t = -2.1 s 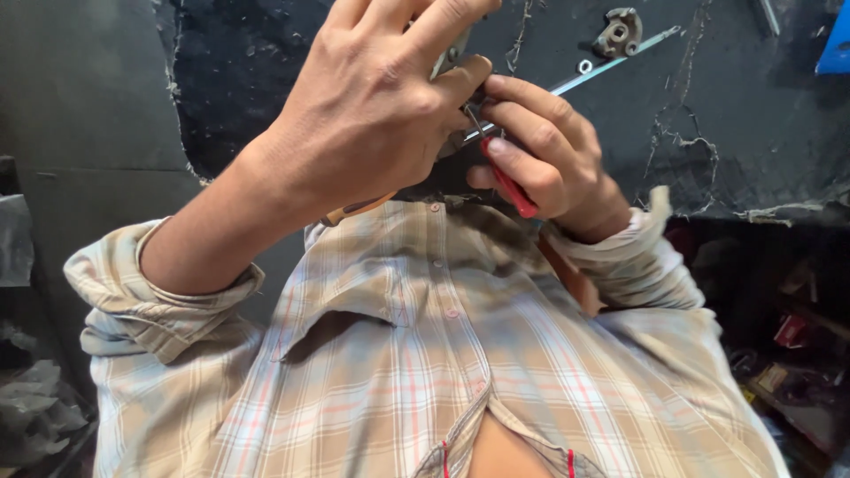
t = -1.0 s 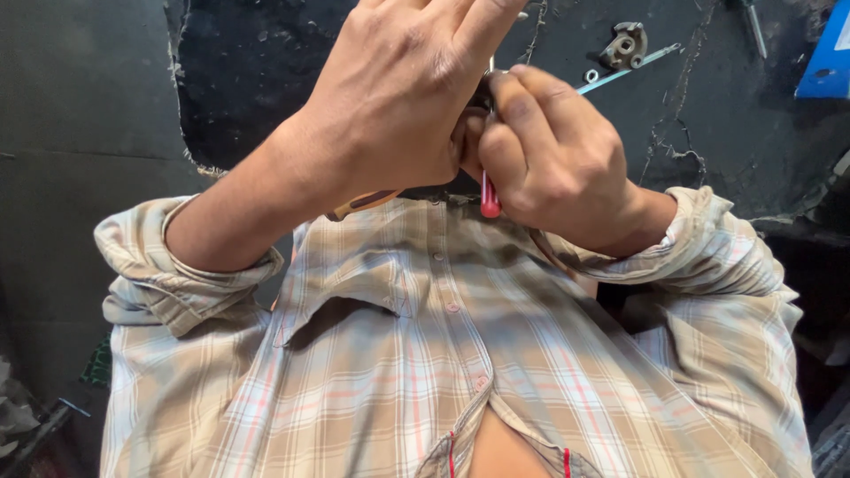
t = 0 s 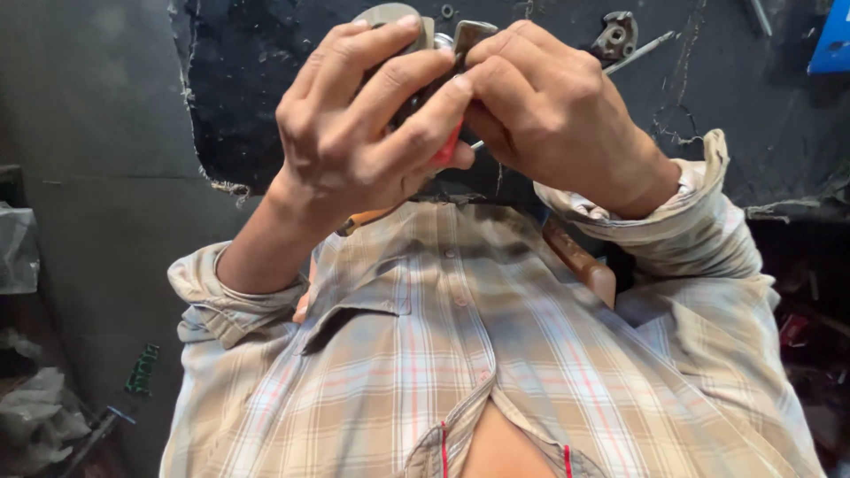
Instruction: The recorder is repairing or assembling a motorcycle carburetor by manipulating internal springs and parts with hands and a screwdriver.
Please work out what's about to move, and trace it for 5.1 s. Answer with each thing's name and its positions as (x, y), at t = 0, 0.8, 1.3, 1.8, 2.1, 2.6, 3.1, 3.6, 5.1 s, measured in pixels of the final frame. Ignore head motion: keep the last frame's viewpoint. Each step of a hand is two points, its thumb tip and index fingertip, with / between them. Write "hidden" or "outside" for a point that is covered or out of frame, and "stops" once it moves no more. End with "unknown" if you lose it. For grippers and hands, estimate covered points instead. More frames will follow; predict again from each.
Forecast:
metal carburetor: (405, 60) (426, 82) (443, 76) (434, 64) (436, 52) (440, 52) (441, 54) (440, 70) (443, 85)
small red-handled screwdriver: (449, 139) (464, 129) (461, 127) (456, 123) (464, 114) (466, 114) (467, 112) (467, 115) (473, 120)
metal throttle cam: (615, 36) (615, 36) (615, 36) (658, 45) (632, 58) (622, 60) (615, 79) (586, 104) (566, 100)
left hand: (477, 147)/(471, 79) (492, 136)/(459, 100) (479, 135)/(449, 106) (475, 148)/(448, 108) (471, 114)/(456, 106) (474, 123)/(466, 104) (488, 147)/(467, 99) (486, 128)/(453, 102) (498, 152)/(470, 107)
right hand: (454, 100)/(478, 86) (465, 132)/(491, 109) (544, 98)/(587, 52) (624, 56)/(667, 29) (612, 64)/(633, 47) (594, 80)/(614, 25) (598, 113)/(598, 24) (601, 113)/(579, 80) (583, 108)/(580, 60)

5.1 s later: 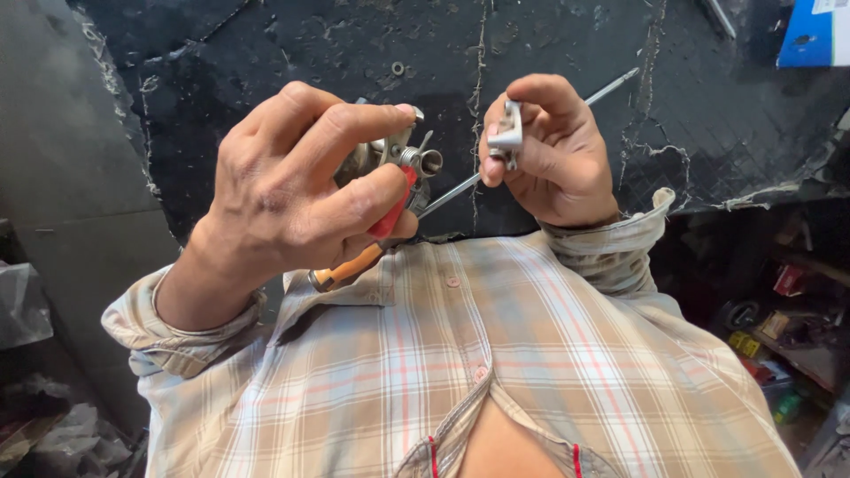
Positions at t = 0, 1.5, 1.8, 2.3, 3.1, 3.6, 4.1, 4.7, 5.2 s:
metal carburetor: (365, 155) (360, 124) (362, 128) (365, 132) (347, 136) (345, 142) (349, 141) (349, 138) (359, 113)
small red-handled screwdriver: (402, 186) (398, 178) (402, 187) (401, 184) (387, 171) (388, 172) (389, 168) (391, 168) (397, 164)
metal throttle cam: (507, 134) (547, 87) (542, 82) (568, 70) (485, 133) (488, 140) (476, 134) (505, 118) (568, 64)
left hand: (434, 212)/(395, 176) (413, 181)/(392, 174) (408, 172)/(398, 184) (415, 190)/(393, 182) (419, 212)/(382, 165) (424, 216)/(385, 167) (423, 224)/(383, 163) (424, 213)/(382, 160) (422, 195)/(395, 154)
right hand: (526, 141)/(516, 92) (580, 90)/(550, 79) (578, 75)/(571, 60) (559, 108)/(574, 47) (485, 169)/(495, 102) (485, 151)/(490, 107) (488, 174)/(489, 123) (532, 157)/(531, 110) (600, 73)/(578, 72)

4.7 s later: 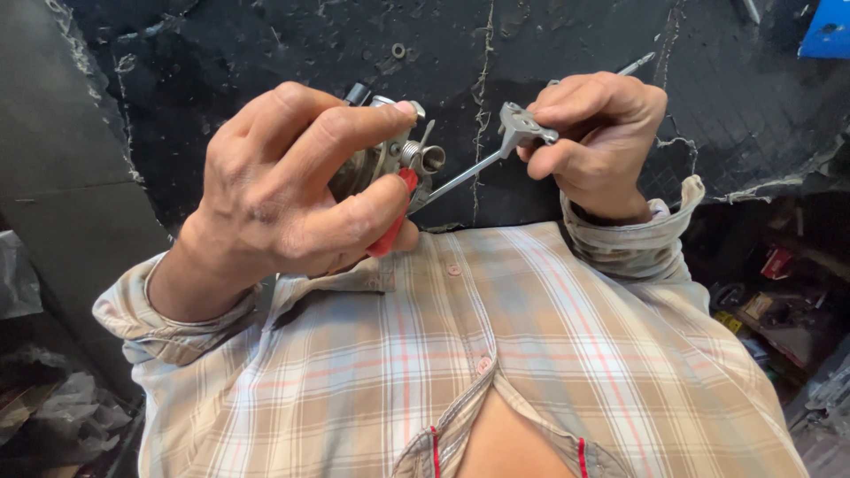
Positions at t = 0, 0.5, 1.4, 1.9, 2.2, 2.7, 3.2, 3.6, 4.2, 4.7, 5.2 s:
metal carburetor: (361, 153) (373, 126) (371, 126) (372, 152) (378, 165) (375, 150) (380, 152) (370, 149) (369, 146) (369, 162) (362, 160)
small red-handled screwdriver: (405, 186) (412, 182) (409, 185) (409, 192) (416, 195) (412, 188) (416, 191) (407, 213) (401, 202) (403, 225) (399, 228)
metal throttle cam: (522, 129) (586, 80) (583, 66) (557, 94) (549, 102) (531, 151) (491, 144) (494, 145) (512, 138) (503, 169) (499, 160)
left hand: (438, 233)/(396, 177) (436, 213)/(411, 173) (431, 201)/(409, 179) (437, 210)/(404, 181) (440, 208)/(406, 186) (431, 202)/(397, 181) (426, 210)/(404, 176) (415, 217)/(398, 184) (411, 209)/(391, 182) (407, 235)/(389, 193) (404, 235)/(379, 195)
right hand: (545, 168)/(546, 118) (621, 83)/(597, 80) (613, 90)/(589, 23) (587, 85)/(574, 52) (553, 135)/(557, 43) (502, 187)/(551, 127) (465, 186)/(515, 126) (470, 188)/(511, 120) (508, 191)/(490, 111) (503, 224)/(481, 146) (493, 209)/(483, 130)

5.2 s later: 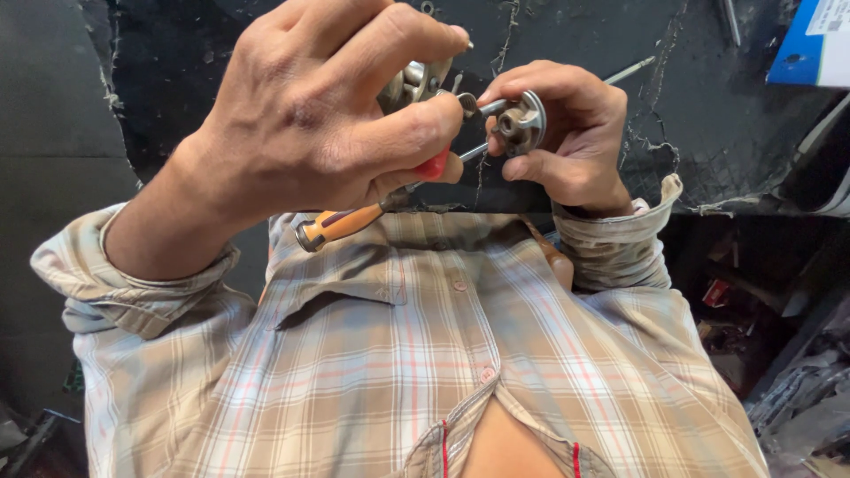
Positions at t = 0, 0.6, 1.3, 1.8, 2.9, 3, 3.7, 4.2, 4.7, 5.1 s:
metal carburetor: (409, 82) (408, 83) (401, 82) (397, 83) (414, 99) (415, 98) (372, 77) (372, 63) (372, 61) (365, 44)
small red-handled screwdriver: (433, 159) (434, 164) (432, 158) (427, 160) (440, 172) (445, 131) (434, 93) (431, 41) (432, 40) (432, 114)
metal throttle cam: (519, 123) (512, 129) (486, 120) (483, 120) (482, 112) (481, 110) (509, 145) (531, 127) (522, 138) (514, 147)
left hand: (435, 171)/(421, 119) (428, 168)/(419, 123) (426, 168)/(420, 118) (423, 169)/(414, 117) (451, 163)/(437, 118) (459, 159)/(438, 119) (442, 122)/(416, 135) (444, 100)/(410, 105) (438, 104)/(413, 108) (432, 94)/(424, 100)
right hand: (508, 173)/(507, 94) (498, 179)/(511, 96) (471, 156)/(496, 96) (471, 142)/(495, 93) (472, 138)/(480, 98) (473, 138)/(483, 103) (499, 150)/(532, 126) (507, 163)/(519, 131) (512, 144)/(530, 122) (494, 160)/(515, 135)

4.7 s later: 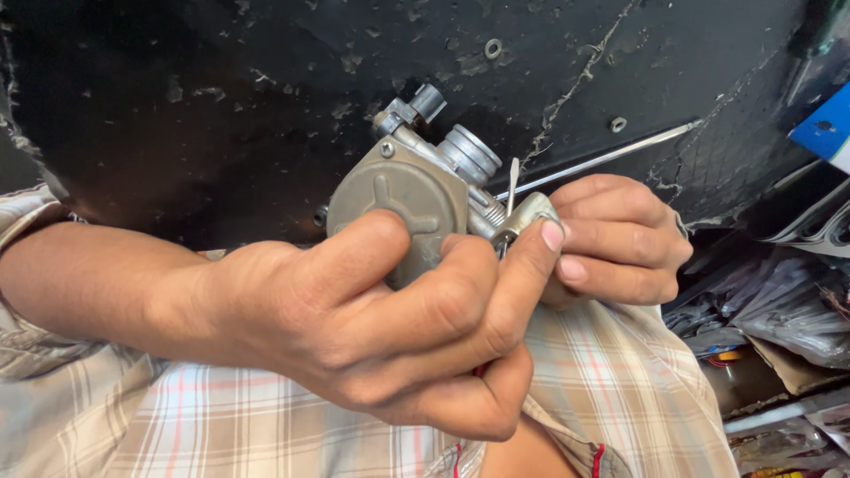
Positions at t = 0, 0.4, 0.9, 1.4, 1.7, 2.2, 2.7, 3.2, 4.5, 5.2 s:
metal carburetor: (417, 197) (418, 191) (434, 169) (417, 153) (414, 148) (407, 143) (412, 153) (486, 235) hidden (394, 316)
small red-handled screwdriver: (510, 202) (506, 336) (537, 321) (575, 349) (573, 348) (572, 341) (574, 334) (569, 324) (549, 366) (627, 310)
metal throttle cam: (550, 255) (540, 262) (523, 226) hidden hidden hidden hidden hidden hidden hidden
left hand: (510, 311)/(478, 310) (503, 291)/(499, 319) (553, 340)/(571, 295) (553, 311)/(525, 280) (566, 325)/(525, 288) (518, 299)/(521, 275) (540, 302)/(538, 248) (550, 334)/(505, 286) (529, 352)/(491, 314) (559, 311)/(538, 298)
right hand: (536, 253)/(569, 251) (511, 260)/(548, 259) (503, 260)/(538, 261) (507, 284)/(526, 257) (500, 279)/(526, 242) (504, 273)/(515, 255) (548, 266)/(565, 250) (495, 282)/(533, 256) (498, 241)/(515, 235) (475, 214)/(493, 216)

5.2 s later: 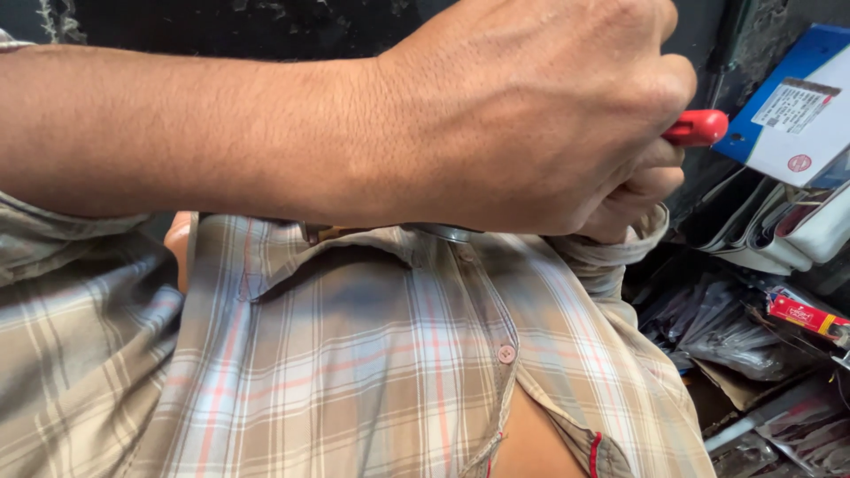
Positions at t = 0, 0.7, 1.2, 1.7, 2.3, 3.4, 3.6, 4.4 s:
metal carburetor: (445, 231) hidden hidden (493, 231) (475, 233) (434, 240) (438, 245) (450, 243)
small red-handled screwdriver: (688, 129) (634, 166) (640, 163) (665, 132) (663, 123) (663, 118) (656, 125) (631, 118)
left hand: (627, 153)/(604, 153) (599, 162)/(605, 128) (656, 169)/(626, 125) (663, 146)/(642, 117) (634, 123)/(665, 97) (618, 123)/(663, 95) (593, 115)/(653, 90) (587, 146)/(621, 97)
right hand: (513, 143)/(530, 140) (520, 166)/(538, 173) (558, 157)/(565, 139) (529, 172)/(571, 142) (510, 171)/(540, 129) (521, 184)/(539, 148) (520, 172)/(540, 150) (513, 183)/(536, 141)

